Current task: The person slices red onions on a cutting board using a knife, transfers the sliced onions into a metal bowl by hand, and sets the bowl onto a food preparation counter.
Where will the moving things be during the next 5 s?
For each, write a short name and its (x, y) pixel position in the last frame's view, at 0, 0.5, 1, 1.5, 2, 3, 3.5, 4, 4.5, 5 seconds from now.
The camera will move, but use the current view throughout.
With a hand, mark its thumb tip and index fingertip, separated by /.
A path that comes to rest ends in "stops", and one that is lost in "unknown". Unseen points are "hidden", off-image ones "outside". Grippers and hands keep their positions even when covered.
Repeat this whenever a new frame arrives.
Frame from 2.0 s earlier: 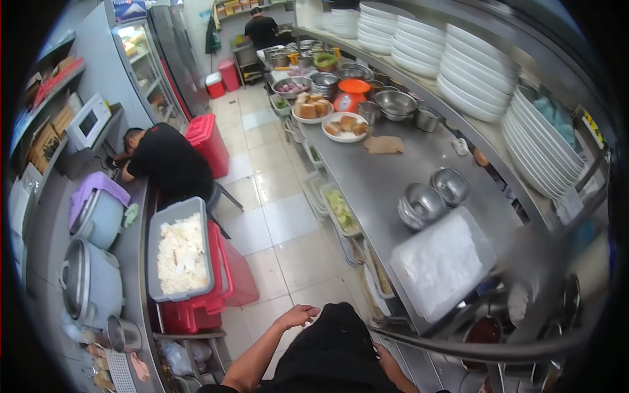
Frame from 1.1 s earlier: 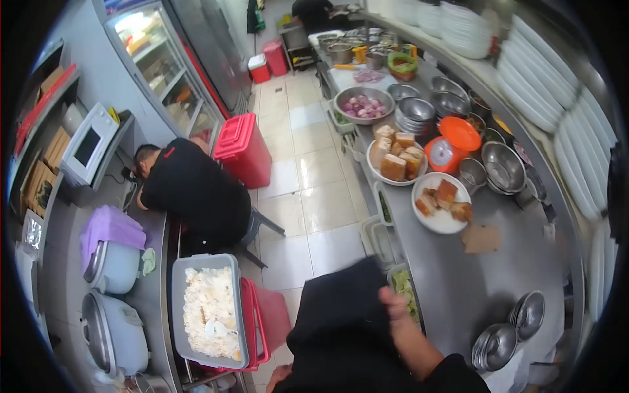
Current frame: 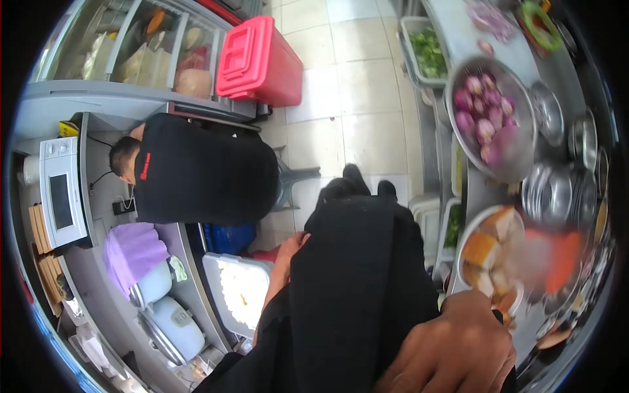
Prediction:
peeled red onion half: hidden (483, 25) (483, 25) (483, 25) (483, 25) (483, 25) (484, 25) (485, 25) (478, 35) (474, 42)
left hand: (309, 231)/(305, 229) (289, 104)/(284, 103) (355, 8)/(351, 11) outside outside outside outside outside outside outside
right hand: outside outside (420, 19)/(431, 24) (454, 6)/outside (470, 30)/(493, 28) (489, 27)/(502, 22) outside (490, 23)/(502, 20) (475, 30)/(487, 29) (473, 37)/(487, 43)

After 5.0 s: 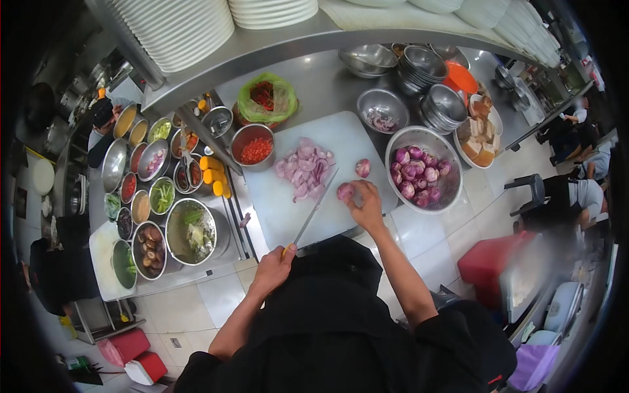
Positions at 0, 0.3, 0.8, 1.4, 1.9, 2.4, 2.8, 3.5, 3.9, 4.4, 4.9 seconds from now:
knife with yellow handle: (312, 214) (309, 212) (309, 212) (311, 208) (315, 204) (315, 212) (316, 209) (317, 200) (316, 210) (319, 209) (323, 199)
peeled red onion half: (346, 193) (336, 191) stops
left hand: (293, 242)/(285, 258) (292, 240)/(283, 257) (291, 241)/(283, 260) (293, 239)/(283, 253) (294, 236)/(285, 252) (292, 250)/(281, 263) (291, 245)/(283, 261) (293, 232)/(285, 249) (299, 246)/(286, 256) (294, 244)/(286, 260) (298, 229)/(291, 248)
right hand: (349, 195)/(353, 181) (338, 196)/(339, 180) (335, 193)/(333, 182) (334, 192)/(335, 181) (334, 192)/(336, 181) (334, 192)/(336, 182) stops

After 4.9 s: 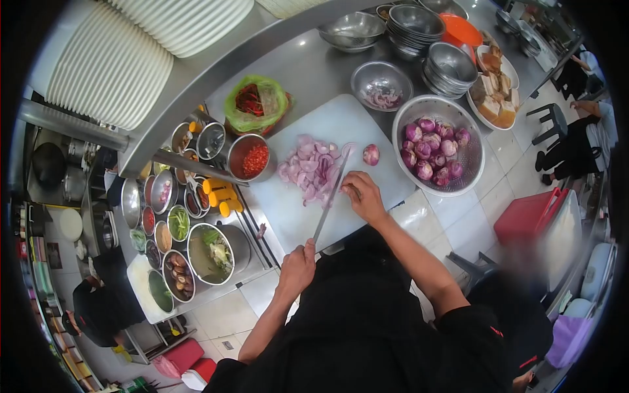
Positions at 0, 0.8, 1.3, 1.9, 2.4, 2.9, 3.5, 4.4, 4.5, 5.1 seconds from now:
knife with yellow handle: (329, 201) (325, 218) (328, 208) (317, 216) (304, 224) (317, 244) (316, 223) (318, 232) (317, 229) (324, 222)
left hand: (309, 237)/(307, 254) (304, 256)/(301, 273) (315, 250)/(305, 260) (299, 252)/(296, 266) (285, 264)/(285, 278) (286, 278)/(285, 295) (296, 257)/(298, 272) (298, 271)/(293, 284) (296, 269)/(292, 284) (304, 258)/(299, 270)

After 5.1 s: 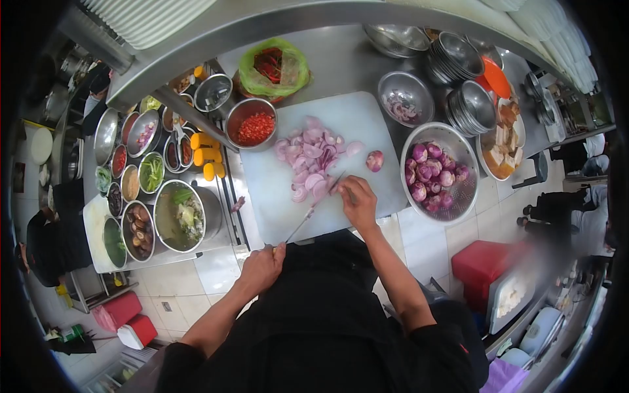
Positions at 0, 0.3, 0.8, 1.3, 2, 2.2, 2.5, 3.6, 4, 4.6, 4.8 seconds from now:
knife with yellow handle: (310, 213) (311, 215) (311, 213) (311, 215) (312, 215) (316, 207) (314, 215) (319, 208) stops
small red onion piece: (374, 160) (374, 160) (374, 160) (372, 161) (346, 188) stops
left hand: (282, 246)/(271, 255) (278, 245)/(268, 262) (282, 243)/(271, 255) (281, 240)/(272, 255) (285, 246)/(272, 256) (287, 239)/(276, 251) (287, 245)/(275, 255) (292, 240)/(278, 250) stops
right hand: (343, 184)/(343, 182) (342, 185)/(344, 183) (343, 185)/(343, 182) (376, 170)/(374, 157) (347, 191)/(349, 181) stops

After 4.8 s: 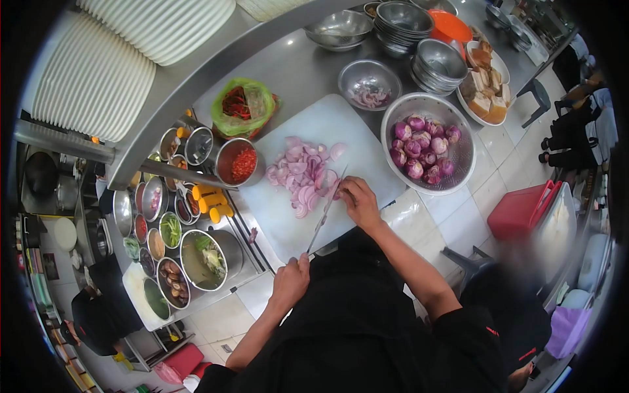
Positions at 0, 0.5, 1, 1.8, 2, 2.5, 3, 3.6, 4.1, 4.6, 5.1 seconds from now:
knife with yellow handle: (324, 214) (327, 210) (326, 206) (327, 211) (322, 215) (322, 214) (323, 214) (317, 233) (309, 205) (279, 224) (259, 221)
left hand: (307, 251)/(299, 264) (306, 245)/(300, 261) (306, 240)/(300, 257) (306, 241)/(302, 257) (303, 245)/(298, 261) (303, 245)/(301, 262) (304, 247)/(301, 264) (294, 264)/(292, 280) (293, 241)/(286, 254) (276, 247)/(261, 255) (254, 259)/(249, 271)
right hand: (344, 191)/(342, 184) (344, 191)/(343, 184) (344, 192)/(343, 185) (343, 192)/(342, 181) (344, 193)/(340, 182) (342, 190)/(343, 180) (347, 189)/(343, 187) (347, 187)/(344, 184) (337, 187)/(333, 181) (295, 219)/(285, 203) (308, 170)/(306, 163)

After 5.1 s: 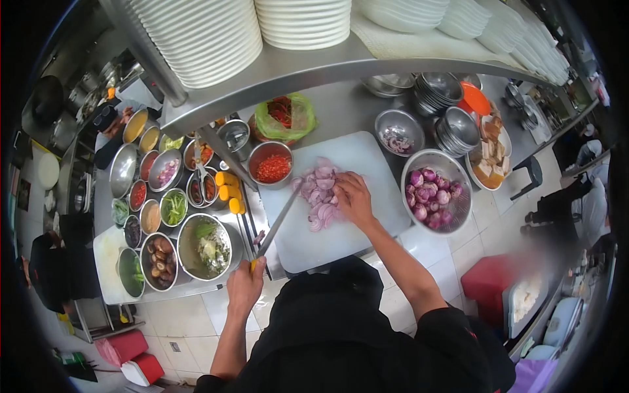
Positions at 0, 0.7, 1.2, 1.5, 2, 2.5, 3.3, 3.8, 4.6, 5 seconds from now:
knife with yellow handle: (278, 223) (253, 224) (288, 210) (312, 219) (326, 227) (326, 227) (326, 228) (334, 232) (331, 223) (348, 235)
whole peeled red onion: hidden hidden hidden hidden hidden (428, 209) (375, 215) (366, 213) stops
pile of sliced red onion: (322, 194) (320, 191) (315, 178) (320, 183) stops
left hand: (265, 257)/(253, 270) (272, 246)/(265, 264) (276, 246)/(278, 267) (296, 254)/(292, 273) (307, 259)/(299, 279) (306, 260)/(298, 279) (305, 260)/(293, 278) (312, 259)/(299, 277) (308, 253)/(299, 272) (321, 264)/(307, 279)
right hand: (336, 189)/(336, 183) (317, 223)/(343, 175) (308, 203)/(332, 165) (407, 182)/(411, 171) (439, 219)/(445, 214) (419, 214)/(426, 206) (383, 210)/(377, 205) (371, 214)/(376, 202) (365, 220)/(374, 207) (366, 219)/(372, 210)

